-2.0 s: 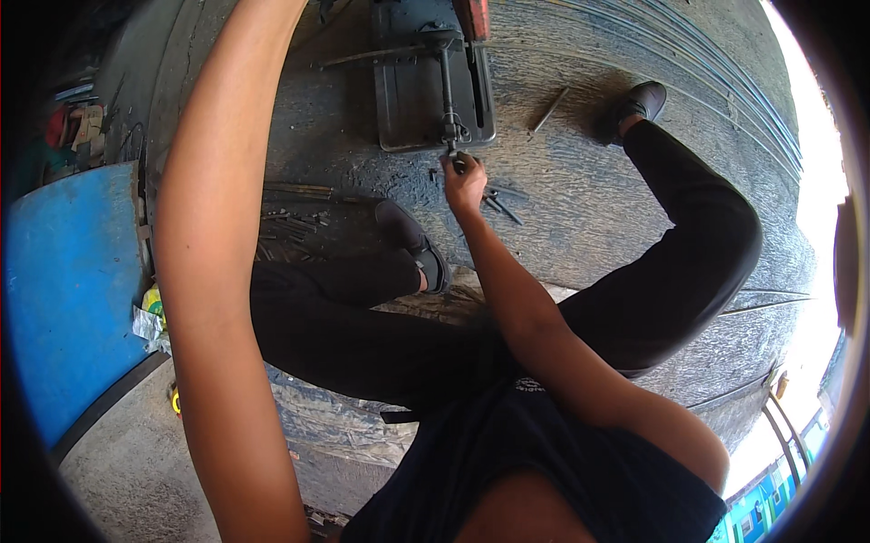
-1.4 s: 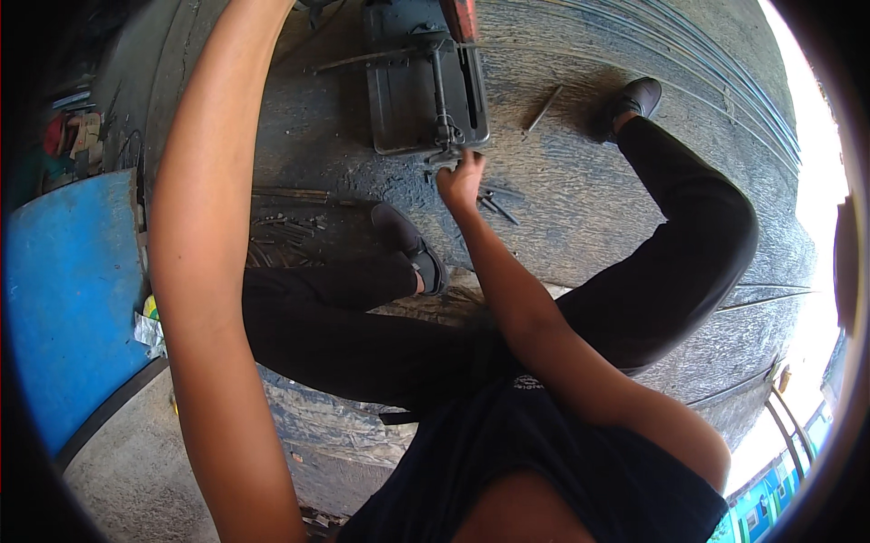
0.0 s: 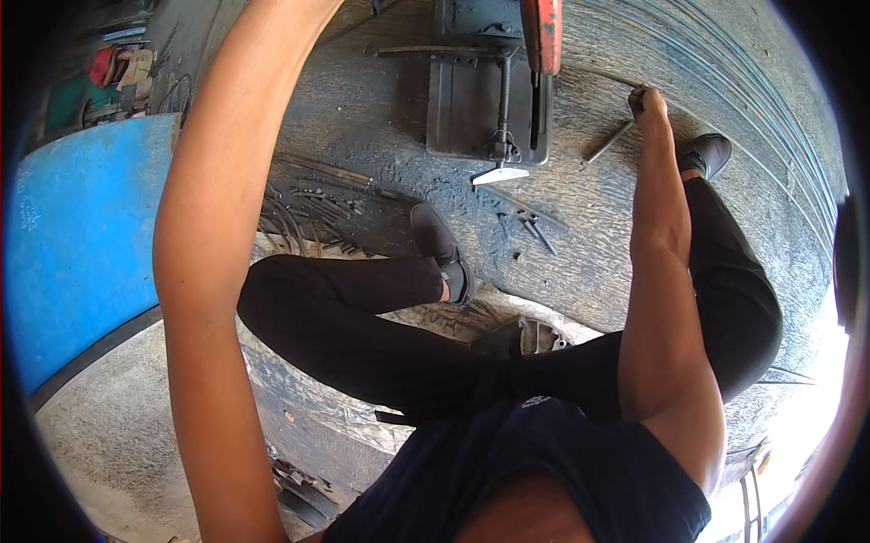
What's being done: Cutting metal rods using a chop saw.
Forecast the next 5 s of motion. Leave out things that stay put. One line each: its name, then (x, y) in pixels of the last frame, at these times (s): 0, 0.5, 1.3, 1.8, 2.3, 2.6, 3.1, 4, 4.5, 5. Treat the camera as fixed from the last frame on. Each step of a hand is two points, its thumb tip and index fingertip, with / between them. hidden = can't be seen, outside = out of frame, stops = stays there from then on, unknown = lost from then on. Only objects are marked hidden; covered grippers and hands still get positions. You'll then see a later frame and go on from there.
right hand: (640, 81)/(637, 83) (616, 85)/(614, 89) (661, 91)/(659, 89) (659, 93)/(657, 88) (630, 89)/(629, 89) (541, 168)/(552, 157) (494, 165)/(511, 160) (511, 155)/(503, 162) (529, 162)/(506, 158) (484, 178)/(507, 174)

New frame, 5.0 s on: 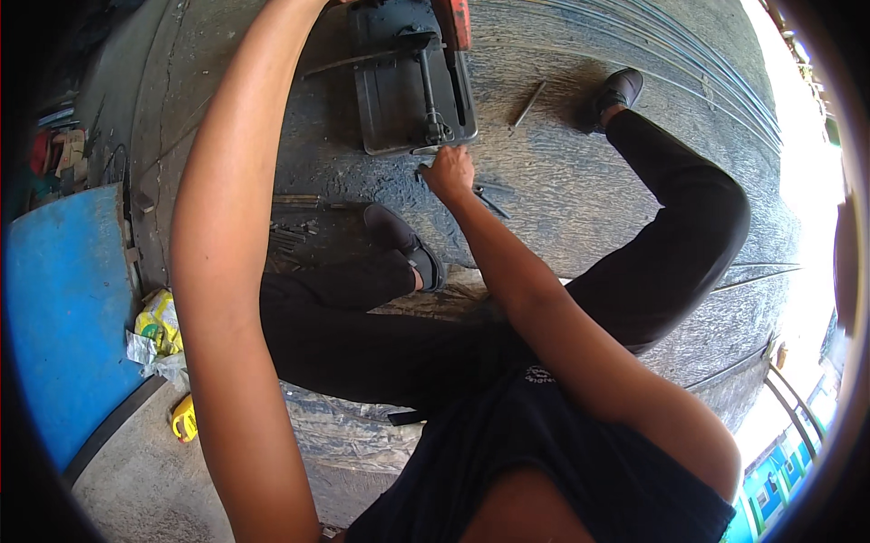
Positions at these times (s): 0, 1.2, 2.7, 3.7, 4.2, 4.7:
red chop saw head with handle: (454, 20) (451, 15) (436, 10) (436, 10) outside outside
left hand: outside outside (430, 153)/(415, 161) (433, 158)/(407, 169) outside outside
right hand: (423, 167)/(444, 158) (422, 151)/(436, 147) (439, 155)/(430, 154) (451, 155)/(439, 160) outside outside

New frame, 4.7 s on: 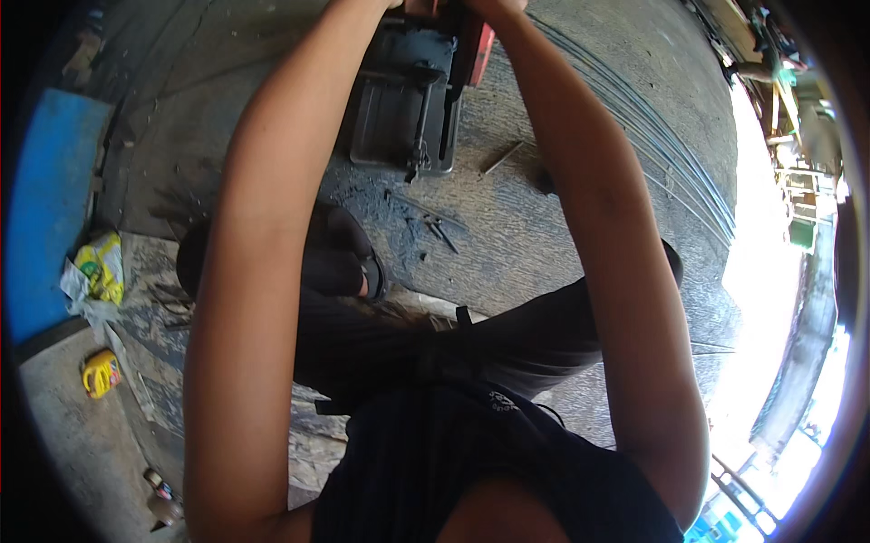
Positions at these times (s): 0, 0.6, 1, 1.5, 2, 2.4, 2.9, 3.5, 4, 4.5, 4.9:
red chop saw head with handle: (470, 41) (488, 31) (491, 18) (495, 17) (494, 13) (492, 10) (491, 12) (481, 24) (467, 37) (453, 32) (446, 31)
right hand: outside outside outside outside outside outside outside outside outside outside (456, 12)/outside

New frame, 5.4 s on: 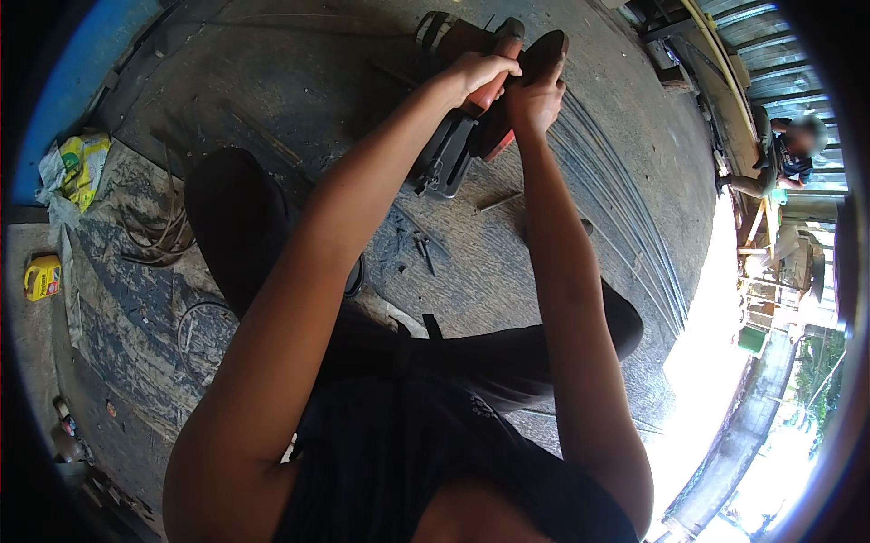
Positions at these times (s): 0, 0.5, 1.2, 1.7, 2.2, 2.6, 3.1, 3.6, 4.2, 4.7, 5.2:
left hand: (520, 73)/(509, 76) (517, 78)/(504, 81) (511, 85)/(499, 90) stops
right hand: (516, 70)/(566, 54) (510, 74)/(565, 57) (512, 81)/(559, 63) (512, 83)/(559, 64) (516, 81)/(559, 64) (517, 83)/(559, 66) stops

